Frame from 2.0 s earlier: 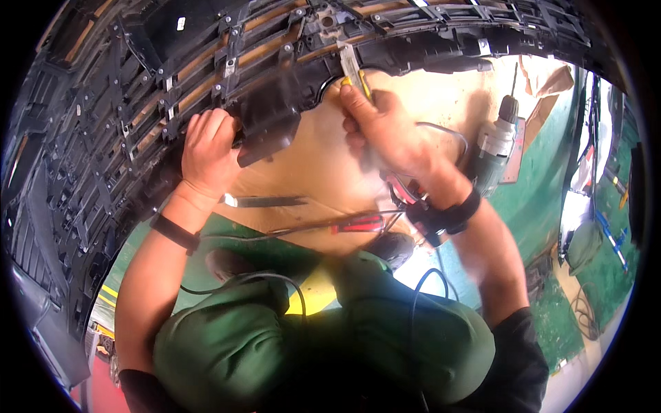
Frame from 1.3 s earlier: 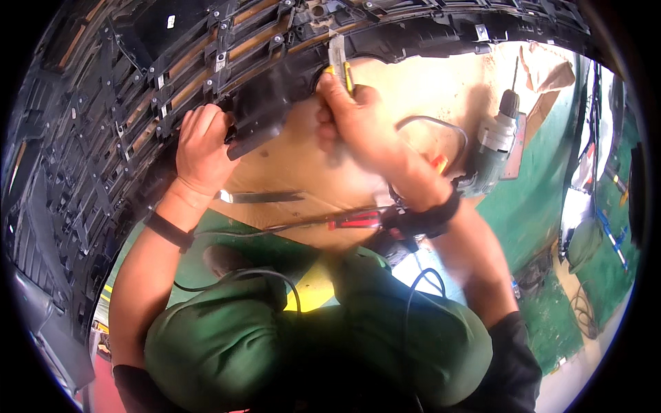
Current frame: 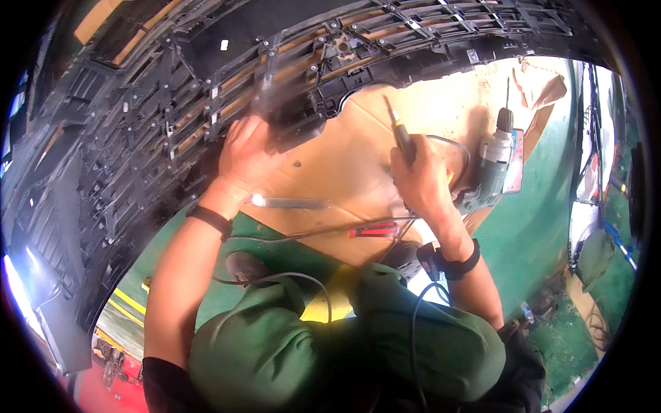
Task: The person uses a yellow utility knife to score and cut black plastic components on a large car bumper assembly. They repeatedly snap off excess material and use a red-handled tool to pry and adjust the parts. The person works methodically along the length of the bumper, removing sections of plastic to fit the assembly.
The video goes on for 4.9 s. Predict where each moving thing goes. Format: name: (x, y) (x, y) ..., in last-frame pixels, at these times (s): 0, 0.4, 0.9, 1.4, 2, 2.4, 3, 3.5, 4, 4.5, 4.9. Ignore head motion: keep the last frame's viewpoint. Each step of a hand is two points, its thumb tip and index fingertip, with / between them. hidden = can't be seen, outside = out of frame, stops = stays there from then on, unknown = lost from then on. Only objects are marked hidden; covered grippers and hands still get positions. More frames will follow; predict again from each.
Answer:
flat metal pry tool: (289, 203) (289, 203) (335, 205) (383, 143) (380, 133) (378, 125) (356, 139) (374, 165) (330, 154) (311, 147) (314, 149)
left hand: (293, 143)/(269, 137) (271, 197)/(270, 180) (301, 200)/(298, 172) (306, 128)/(304, 111) (291, 130)/(297, 109) (289, 130)/(296, 109) (287, 133)/(294, 113) (287, 135)/(294, 112) (281, 129)/(292, 115) (280, 129)/(298, 118) (284, 132)/(298, 116)
right hand: (397, 151)/(407, 145) (371, 191)/(369, 171) (348, 211)/(358, 209) (388, 152)/(394, 163) (406, 155)/(400, 135) (407, 142)/(400, 125) (354, 149)/(360, 138) (381, 175)/(378, 182) (338, 156)/(353, 162) (331, 154)/(336, 172) (317, 149)/(321, 163)

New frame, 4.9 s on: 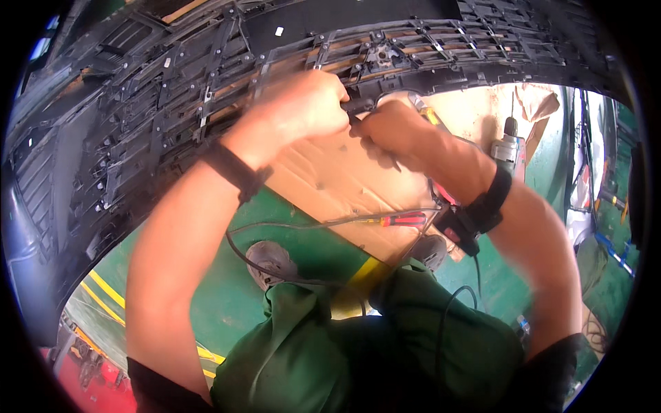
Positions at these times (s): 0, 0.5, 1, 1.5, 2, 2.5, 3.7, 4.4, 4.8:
flat metal pry tool: (362, 128) (358, 133) (362, 143) (361, 140) (356, 134) (359, 134) (386, 156) (414, 186) (414, 186)
left hand: (331, 113)/(342, 103) (275, 154)/(289, 158) (267, 145)/(280, 150) (265, 146)/(285, 149) (264, 143)/(275, 150) (317, 174)/(320, 136) (319, 164)/(325, 130) (320, 160)/(323, 131) (322, 165)/(325, 138)
right hand: (361, 131)/(363, 144) (351, 137)/(356, 146) (356, 144)/(356, 149) (356, 141)/(364, 145) (353, 138)/(356, 145) (353, 137)/(365, 146) (387, 162)/(408, 166) (362, 110)/(363, 108) (363, 107)/(362, 104)

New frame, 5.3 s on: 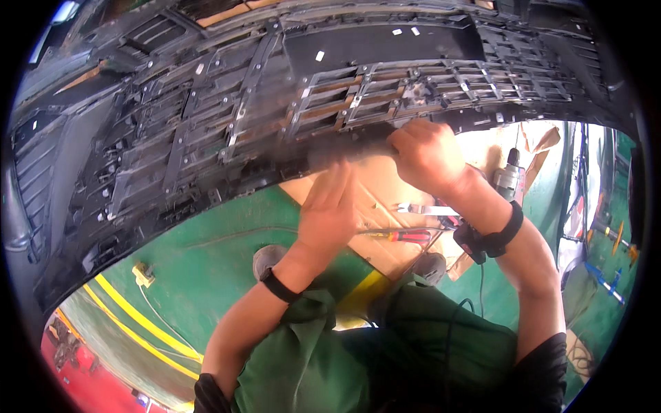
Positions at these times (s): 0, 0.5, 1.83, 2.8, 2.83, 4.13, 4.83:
black plastic car bumper: (367, 78) (367, 69) (389, 71) (393, 82) (393, 81) (422, 77) (427, 82)
left hand: (349, 198)/(352, 174) (343, 197)/(349, 177) (378, 155)/(394, 144) (389, 166)/(383, 161) (388, 167)/(382, 162) (379, 166)/(377, 166) (380, 163)/(375, 165)
right hand: (397, 147)/(395, 145) (416, 171)/(400, 146) (471, 133)/(484, 126) (466, 153)/(481, 145) (465, 153)/(481, 146) (455, 162)/(479, 151) (458, 164)/(479, 146)

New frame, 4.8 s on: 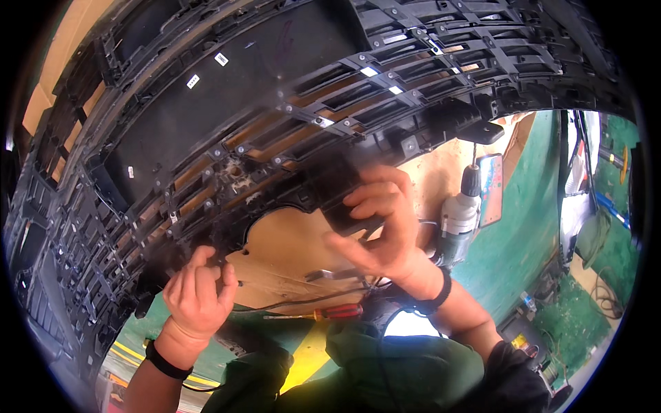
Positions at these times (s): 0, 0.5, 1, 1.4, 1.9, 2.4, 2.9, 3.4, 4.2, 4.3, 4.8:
black plastic car bumper: (212, 160) (207, 158) (207, 156) (207, 155) (198, 155) (193, 155) (192, 154) (188, 156) (198, 139) (189, 143) (187, 159)
green electric drill: (458, 220) (458, 220) (458, 220) (458, 220) (458, 220) (458, 220) (458, 220) (458, 220) (453, 241) (451, 246) (473, 278)
left hand: (225, 264)/(213, 273) (223, 266)/(212, 274) (224, 265)/(213, 272) (226, 266)/(214, 276) (226, 257)/(212, 260) (225, 252)/(213, 253) (224, 249)/(214, 248) (222, 244)/(210, 242) (226, 233)/(208, 236) (222, 234)/(207, 240) (236, 246)/(216, 245)
right hand: (328, 237)/(358, 203) (384, 184)/(369, 137) (378, 183)/(367, 141) (380, 183)/(367, 143) (374, 177)/(365, 136) (373, 173)/(365, 136) (376, 170)/(366, 135) (440, 176)/(466, 151) (460, 176)/(474, 169) (461, 183)/(478, 175) (513, 253)/(515, 254)

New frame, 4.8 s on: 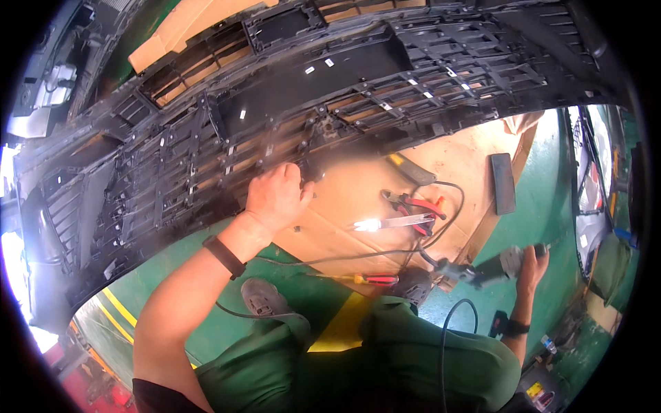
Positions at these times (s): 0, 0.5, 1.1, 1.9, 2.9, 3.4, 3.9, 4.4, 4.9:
black plastic car bumper: (294, 112) (290, 118) (293, 121) (294, 135) (296, 132) (297, 119) (292, 114) (290, 108) (290, 108)
green electric drill: (496, 268) (492, 306) (498, 286) stops
red-handled cutting pliers: (412, 208) (412, 208) (412, 208) (412, 208) (412, 208) (412, 208) (412, 208) (411, 216) (392, 232)
orange-red corded tool: (437, 206) (437, 206) (437, 206) (437, 206) (437, 206) (437, 206) (437, 206) (441, 211) (446, 216)
left hand: (308, 186)/(292, 181) (304, 187)/(294, 180) (306, 193)/(295, 194) (301, 195)/(292, 198) (311, 190)/(298, 193) (302, 194)/(294, 181) (295, 193)/(287, 182) (360, 235)/(355, 215) (327, 235)/(329, 230)
right hand: (530, 247)/(532, 249) (519, 288)/(517, 292) (480, 201)/(482, 198) (445, 153)/(450, 142) (442, 150)/(449, 138) (438, 151)/(443, 146) (432, 149)/(437, 144) (413, 210)/(413, 200) (434, 231)/(436, 222)

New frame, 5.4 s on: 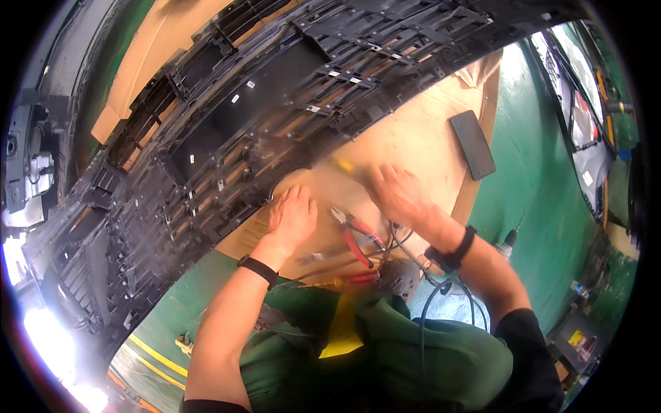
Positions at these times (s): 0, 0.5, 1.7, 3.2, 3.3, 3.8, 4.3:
yellow utility knife: (353, 169) (381, 145) (372, 134) (370, 131) (371, 130) (366, 140) (365, 141)
left hand: (312, 202)/(305, 200) (310, 208)/(305, 205) (310, 210)/(306, 209) (331, 178)/(311, 173) (322, 174)/(302, 156) (331, 165)/(308, 148) (335, 175)/(311, 159)
right hand: (374, 192)/(376, 174) (392, 165)/(389, 170) (379, 149)/(380, 153) (368, 142)/(381, 158) (367, 140)/(380, 157) (361, 152)/(378, 168) (365, 149)/(375, 163)

